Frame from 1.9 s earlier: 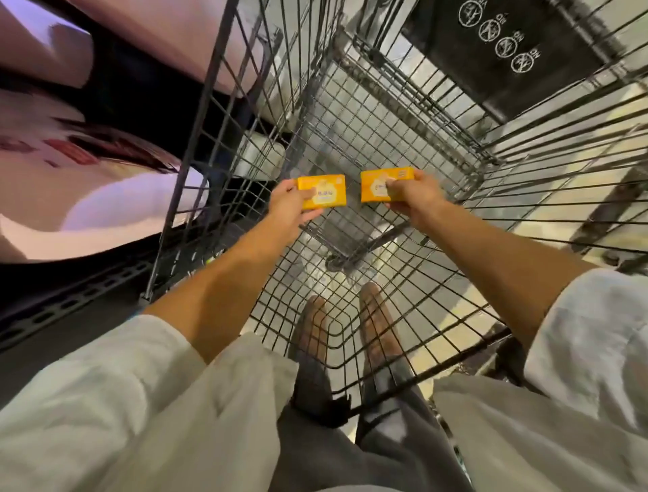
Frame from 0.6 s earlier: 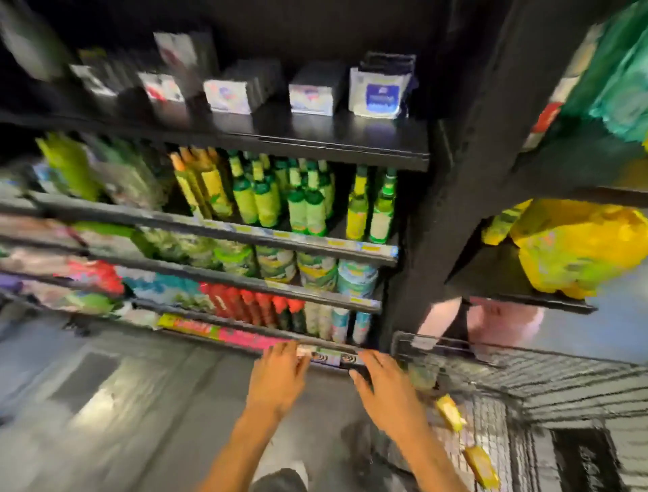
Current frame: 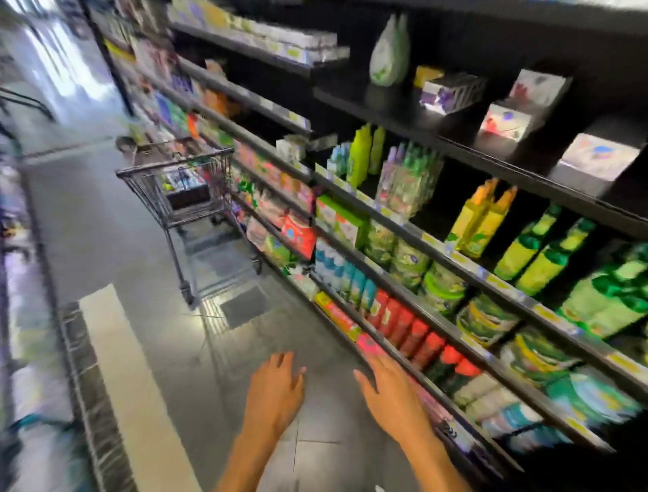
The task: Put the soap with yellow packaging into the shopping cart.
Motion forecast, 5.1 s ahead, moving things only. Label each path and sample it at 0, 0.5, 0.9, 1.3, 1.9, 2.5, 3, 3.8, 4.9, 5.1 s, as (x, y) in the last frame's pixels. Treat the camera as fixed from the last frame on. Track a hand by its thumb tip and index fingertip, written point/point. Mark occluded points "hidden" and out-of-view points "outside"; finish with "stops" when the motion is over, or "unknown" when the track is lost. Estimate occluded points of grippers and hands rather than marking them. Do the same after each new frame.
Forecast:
yellow soap bar: (428, 77) (428, 77) (428, 77) (428, 77) (428, 77) (428, 77) (437, 83) (406, 84) (389, 81) (388, 80)
left hand: (303, 366)/(294, 355) (266, 260)/(261, 252) (275, 210)/(275, 206) (302, 151)/(307, 149) (372, 83)/(380, 78) (425, 83)/(419, 70) (425, 83)/(429, 77) (393, 86)/(400, 74) (373, 82)/(385, 71) (371, 84)/(385, 67)
right hand: (356, 371)/(364, 350) (307, 267)/(315, 262) (314, 182)/(321, 179) (358, 115)/(367, 113) (366, 109)/(393, 109) (368, 111)/(398, 111) (368, 110)/(398, 111) (395, 78)/(399, 76) (387, 81)/(408, 68) (385, 86)/(403, 71)

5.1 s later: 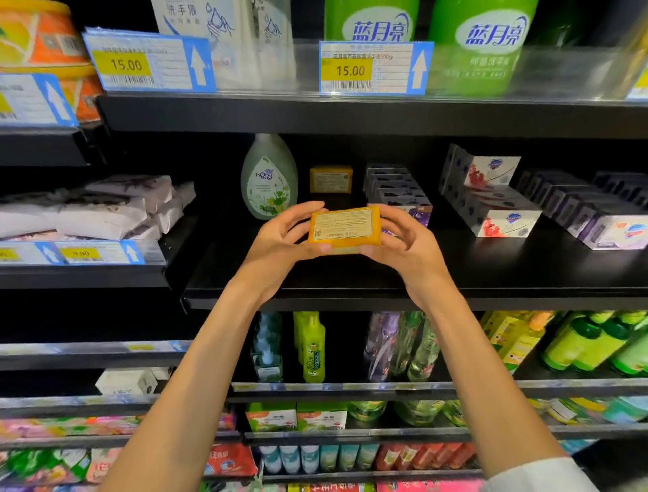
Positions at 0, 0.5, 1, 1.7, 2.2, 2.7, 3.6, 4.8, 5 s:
yellow soap bar: (344, 229) (347, 229) (353, 237) (441, 248) (439, 246) (446, 246) stops
yellow soap bar: (331, 180) (331, 180) (331, 180) (331, 180) (331, 180) (331, 180) (346, 176) (352, 232) (360, 233)
left hand: (329, 251)/(321, 210) (329, 250)/(320, 212) (336, 247)/(327, 212) (364, 307)/(369, 266) (362, 303)/(367, 268) (342, 217)/(327, 195) (334, 184)/(322, 172) (329, 247)/(314, 228) (332, 249)/(323, 223)
right hand: (363, 249)/(370, 212) (362, 240)/(375, 201) (353, 254)/(357, 221) (442, 243)/(453, 228) (428, 254)/(441, 230) (373, 297)/(376, 264) (374, 299)/(380, 267) (354, 243)/(361, 216) (362, 247)/(370, 221)

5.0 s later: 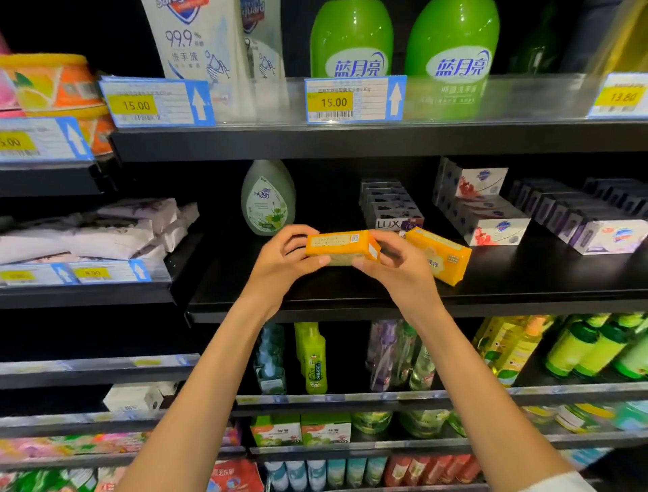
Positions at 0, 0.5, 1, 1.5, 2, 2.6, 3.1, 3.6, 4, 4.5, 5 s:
yellow soap bar: (438, 256) (438, 256) (438, 256) (432, 252) (437, 257) (536, 345) outside outside outside outside outside
yellow soap bar: (342, 248) (338, 251) (335, 256) (333, 257) (339, 261) (388, 290) outside outside outside outside outside
left hand: (327, 262)/(318, 237) (328, 262)/(324, 238) (329, 262)/(324, 244) (324, 261)/(321, 247) (327, 262)/(324, 250) (379, 283)/(376, 271) (645, 479)/(628, 445) outside outside outside outside
right hand: (355, 259)/(362, 234) (357, 269)/(360, 240) (358, 265)/(361, 241) (422, 260)/(445, 230) (428, 263)/(440, 241) (521, 348)/(551, 324) outside outside outside outside outside

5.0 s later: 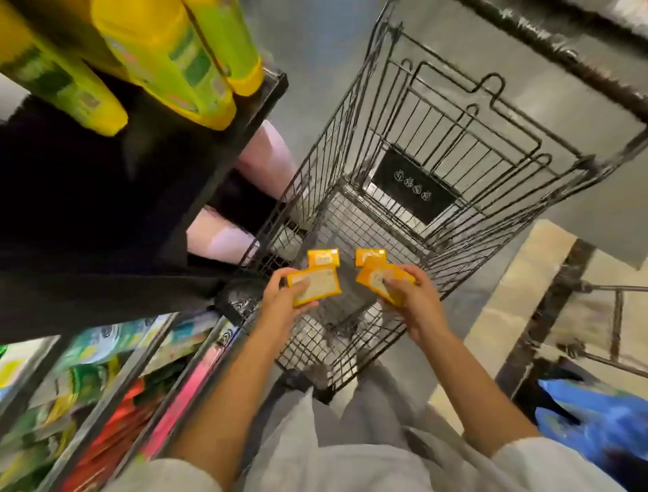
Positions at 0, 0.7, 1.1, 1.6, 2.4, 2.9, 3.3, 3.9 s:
yellow soap bar: (386, 281) (369, 256) (369, 254) (339, 254) hidden hidden hidden hidden
yellow soap bar: (313, 285) (328, 256) (326, 255) (325, 257) (325, 257) hidden hidden hidden
left hand: (307, 284)/(300, 277) (323, 257)/(320, 251) (318, 252)/(312, 246) (280, 263)/(272, 261) outside outside outside outside
right hand: (384, 281)/(392, 271) (367, 257)/(375, 252) (368, 258)/(382, 249) (332, 257)/(332, 238) outside outside outside unknown

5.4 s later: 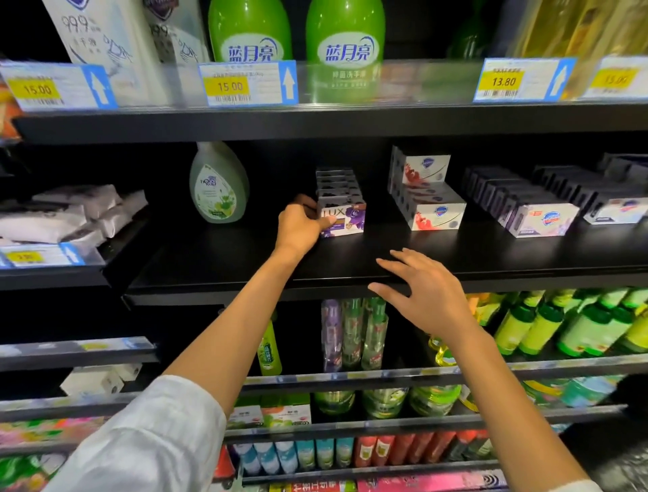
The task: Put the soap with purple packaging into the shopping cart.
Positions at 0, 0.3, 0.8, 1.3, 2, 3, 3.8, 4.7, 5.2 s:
purple LUX soap box: (342, 219) (343, 223) (350, 219) (343, 220) (342, 225) (346, 227) (346, 225) (344, 227) (326, 223)
left hand: (334, 219)/(319, 213) (329, 226)/(315, 219) (332, 229)/(322, 203) (323, 228)/(321, 209) (326, 228)/(319, 211) (333, 233)/(322, 203) (333, 233)/(326, 210) (331, 227)/(326, 216) (319, 229)/(308, 205)
right hand: (373, 283)/(379, 257) (372, 236)/(377, 214) (364, 223)/(366, 212) (349, 241)/(361, 199) (349, 236)/(358, 202) (361, 226)/(366, 203) (355, 241)/(358, 206) (356, 229)/(356, 216) (344, 236)/(347, 218)

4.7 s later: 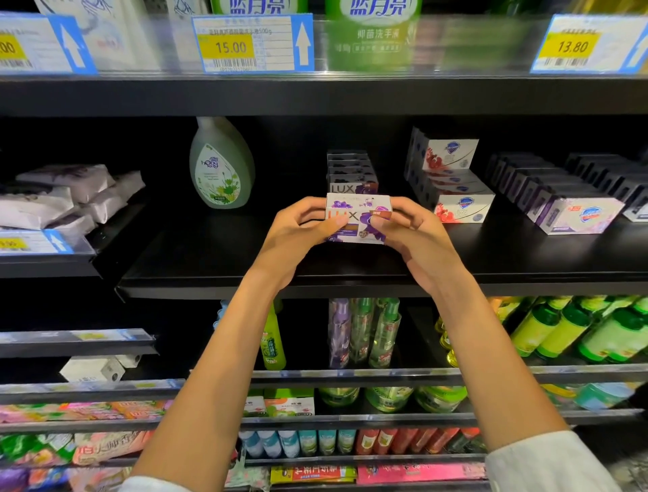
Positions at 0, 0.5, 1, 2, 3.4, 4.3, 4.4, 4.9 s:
purple LUX soap box: (358, 218) (338, 213) (269, 214) stops
purple LUX soap box: (353, 188) (353, 188) (353, 188) (352, 196) (362, 222) (360, 223) (361, 220) (353, 220)
left hand: (344, 218)/(339, 205) (331, 220)/(318, 193) (267, 225)/(251, 199) (303, 289)/(304, 255) (347, 239)/(340, 211) (346, 235)/(339, 204) (349, 234)/(339, 200) (339, 231)/(335, 204)
right hand: (372, 221)/(372, 206) (359, 228)/(361, 209) (347, 272)/(351, 238) (357, 203)/(365, 179) (379, 205)/(369, 210) (370, 225)/(372, 204) (370, 228)/(375, 201) (366, 232)/(371, 198)

